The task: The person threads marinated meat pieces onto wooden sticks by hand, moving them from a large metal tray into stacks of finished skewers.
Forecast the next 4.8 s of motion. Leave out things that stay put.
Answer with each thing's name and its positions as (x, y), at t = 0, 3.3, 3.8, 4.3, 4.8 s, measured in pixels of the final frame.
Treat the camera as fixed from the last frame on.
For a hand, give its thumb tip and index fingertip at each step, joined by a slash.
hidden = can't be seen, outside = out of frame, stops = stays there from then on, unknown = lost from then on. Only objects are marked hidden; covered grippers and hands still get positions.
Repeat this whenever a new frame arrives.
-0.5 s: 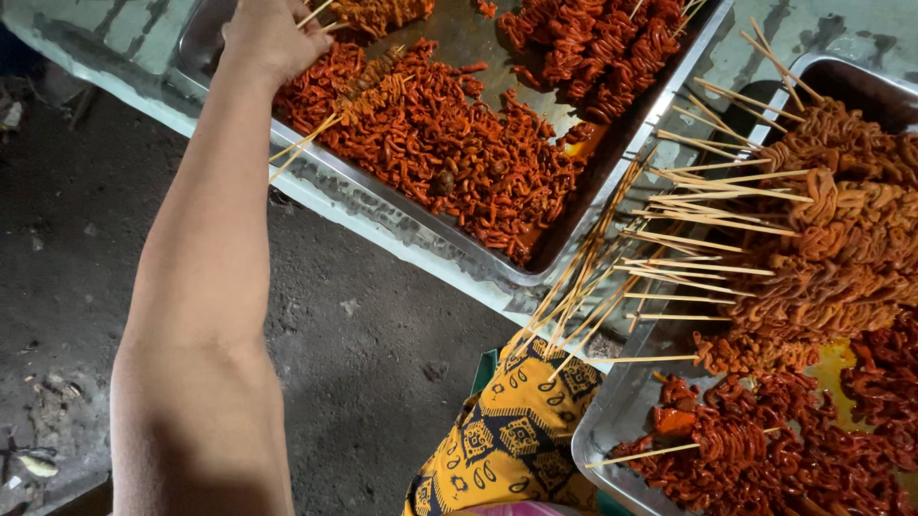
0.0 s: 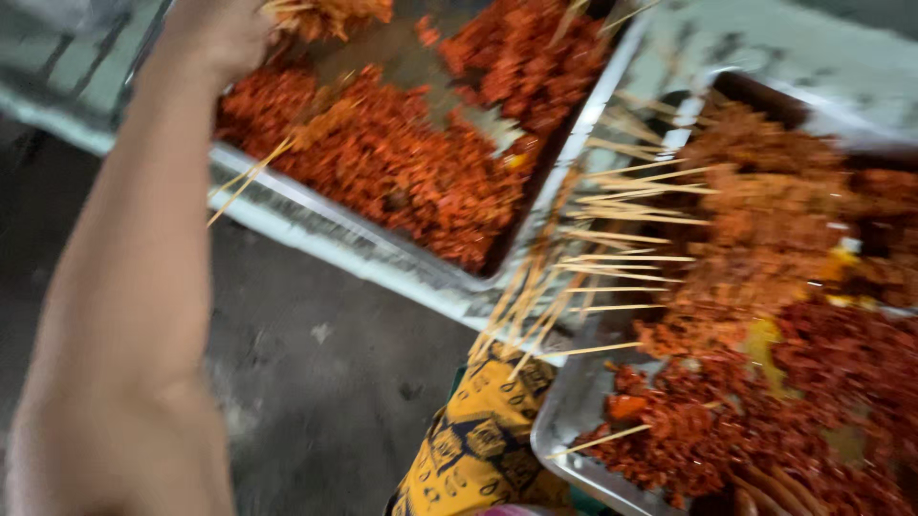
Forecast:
right hand: (721, 497)/(725, 487) (665, 449)/(668, 429) (663, 446)/(669, 424) (660, 443)/(669, 421) (611, 435)/(621, 413)

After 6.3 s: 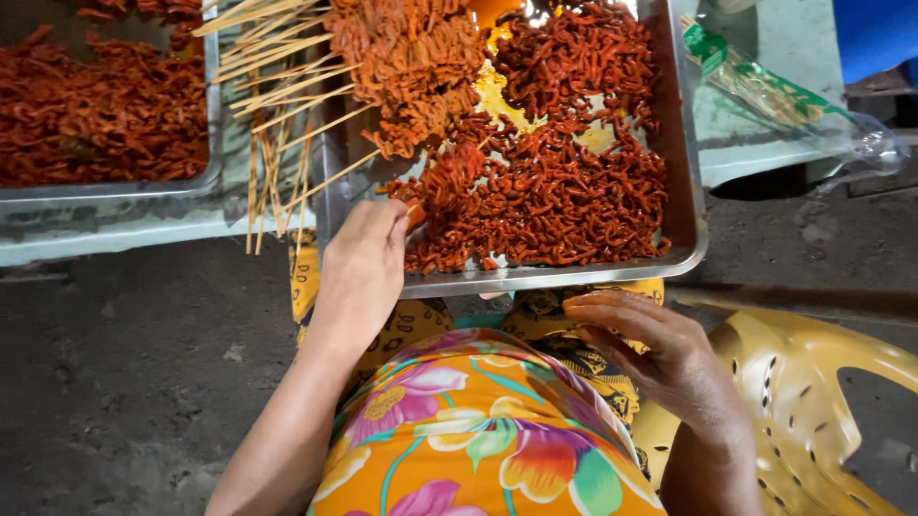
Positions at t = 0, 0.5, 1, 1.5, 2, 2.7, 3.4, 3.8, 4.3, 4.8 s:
wooden skewer threaded with red meat: (446, 178) (430, 140) (431, 150) (441, 162) (480, 190) (493, 202) (493, 209) (486, 185) (483, 194) (489, 201)
red marinated meat strip: hidden hidden hidden (562, 135) (561, 162) (557, 176) (552, 192) (542, 170) (530, 178) (534, 180)
left hand: (403, 221)/(402, 211) (399, 203)/(392, 195) (393, 208)/(385, 199) (397, 214)/(391, 204) (422, 227)/(421, 215) (434, 233)/(428, 224) stops
right hand: (587, 337)/(576, 309) (608, 196)/(603, 177) (549, 88)/(560, 78) (587, 141)/(583, 126) (604, 162)/(601, 150) (577, 169)/(564, 159) (569, 185)/(563, 169) (574, 183)/(558, 148) (557, 192)/(557, 161) (565, 160)/(566, 151)

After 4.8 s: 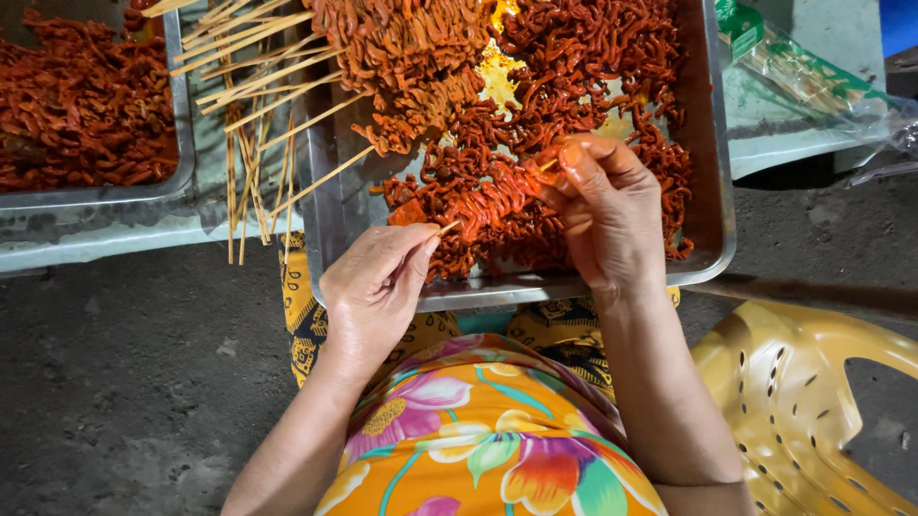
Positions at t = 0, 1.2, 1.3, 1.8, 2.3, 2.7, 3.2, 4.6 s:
left hand: (431, 239)/(426, 227) (424, 239)/(420, 229) (423, 238)/(419, 225) (429, 240)/(425, 230) (427, 241)/(421, 231) (433, 243)/(427, 231) (450, 248)/(444, 236) (455, 246)/(449, 237)
right hand: (577, 154)/(578, 143) (554, 179)/(564, 151) (560, 180)/(563, 157) (551, 182)/(562, 171) (544, 194)/(528, 141) (504, 214)/(510, 164) (503, 205)/(508, 166) (536, 172)/(519, 159)

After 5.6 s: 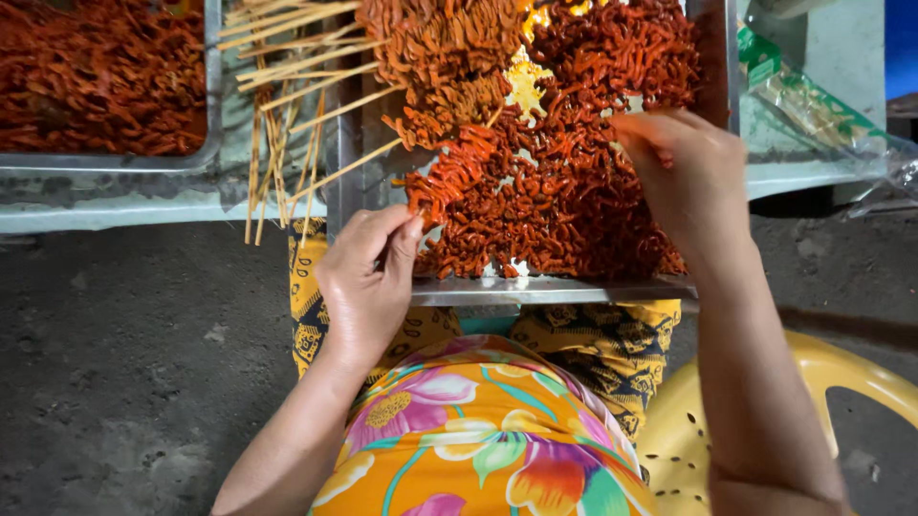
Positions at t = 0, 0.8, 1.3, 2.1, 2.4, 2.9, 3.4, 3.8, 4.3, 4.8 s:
wooden skewer threaded with red meat: (453, 169) (462, 166) (466, 170) (508, 195) (509, 191) (501, 188) (500, 192) (504, 194) (494, 187) (507, 199)
red marinated meat strip: hidden (604, 125) (581, 157) (563, 159) (556, 160) (555, 153) (550, 154) (548, 156) (555, 175) (554, 171)
left hand: (415, 219)/(406, 209) (428, 213)/(420, 203) (430, 215)/(422, 204) (459, 234)/(453, 223) (458, 231)/(453, 221) (455, 232)/(447, 220) (452, 232)/(445, 222) (452, 236)/(447, 226) (451, 233)/(443, 221) (458, 239)/(453, 226)
right hand: (623, 140)/(623, 119) (618, 120)/(628, 104) (614, 150)/(596, 125) (591, 159)/(590, 136) (584, 162)/(582, 141) (583, 158)/(580, 132) (580, 161)/(577, 139) (565, 172)/(568, 148) (588, 167)/(574, 153) (580, 159)/(578, 136)

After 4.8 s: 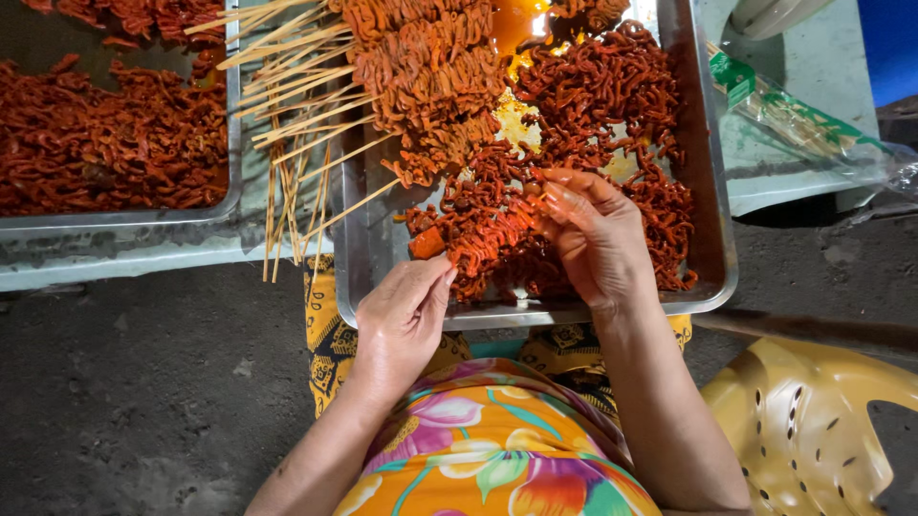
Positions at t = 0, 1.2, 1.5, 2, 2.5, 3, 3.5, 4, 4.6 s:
wooden skewer threaded with red meat: (495, 234) (492, 231) (492, 235) (476, 224) (460, 213) (462, 214) (491, 235) (474, 223) (478, 221)
red marinated meat strip: hidden hidden hidden hidden (604, 174) (588, 155) (563, 199) hidden hidden
left hand: (452, 272)/(446, 261) (448, 270)/(442, 257) (448, 273)/(440, 260) (436, 263)/(431, 255) (421, 257)/(415, 246) (423, 257)/(415, 246) (446, 273)/(438, 264) (437, 267)/(426, 256) (437, 266)/(427, 258)
right hand: (560, 193)/(557, 173) (560, 200)/(561, 183) (553, 210)/(552, 193) (587, 207)/(588, 175) (610, 177)/(615, 159) (604, 161)/(602, 148) (585, 192)/(583, 177) (615, 181)/(618, 166) (586, 171)/(596, 155)

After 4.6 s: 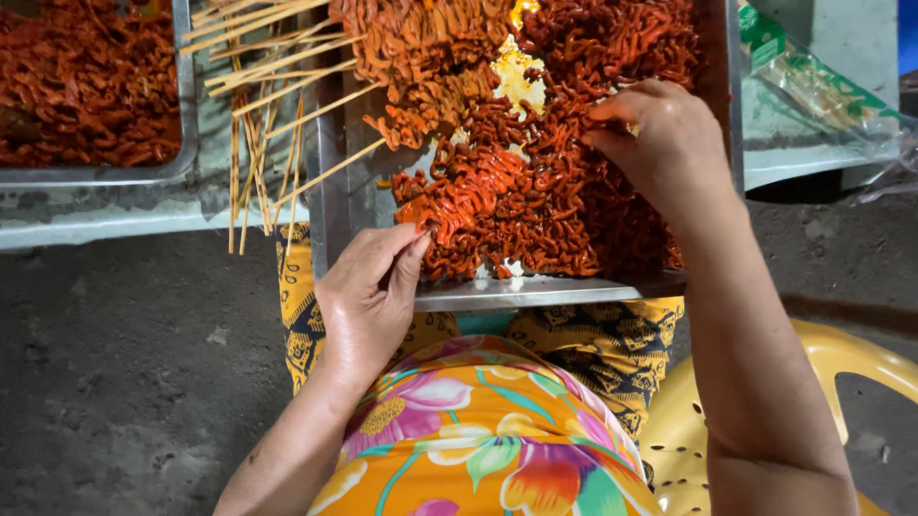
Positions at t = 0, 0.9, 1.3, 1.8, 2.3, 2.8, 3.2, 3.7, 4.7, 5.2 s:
wooden skewer threaded with red meat: (470, 192) (483, 212) (482, 210) (486, 211) (460, 195) (450, 184) (453, 184) (467, 193) (477, 203) (477, 204)
red marinated meat strip: (590, 126) (550, 173) (542, 173) (539, 176) hidden hidden hidden hidden hidden hidden
red marinated meat strip: hidden hidden hidden hidden hidden (592, 93) (626, 107) (589, 147) (536, 166) (524, 171)
left hand: (422, 243)/(411, 233) (434, 253)/(425, 243) (429, 249)/(420, 240) (432, 251)/(423, 238) (412, 240)/(406, 230) (406, 236)/(396, 224) (405, 234)/(396, 221) (418, 239)/(409, 229) (422, 248)/(413, 235) (425, 247)/(416, 238)
right hand: (590, 137)/(603, 119) (581, 169)/(574, 152) (572, 168)/(565, 152) (559, 175)/(558, 155) (576, 172)/(575, 149) (592, 103)/(597, 81) (637, 99)/(631, 96) (617, 136)/(614, 122) (549, 169)/(548, 147) (539, 176)/(535, 157)

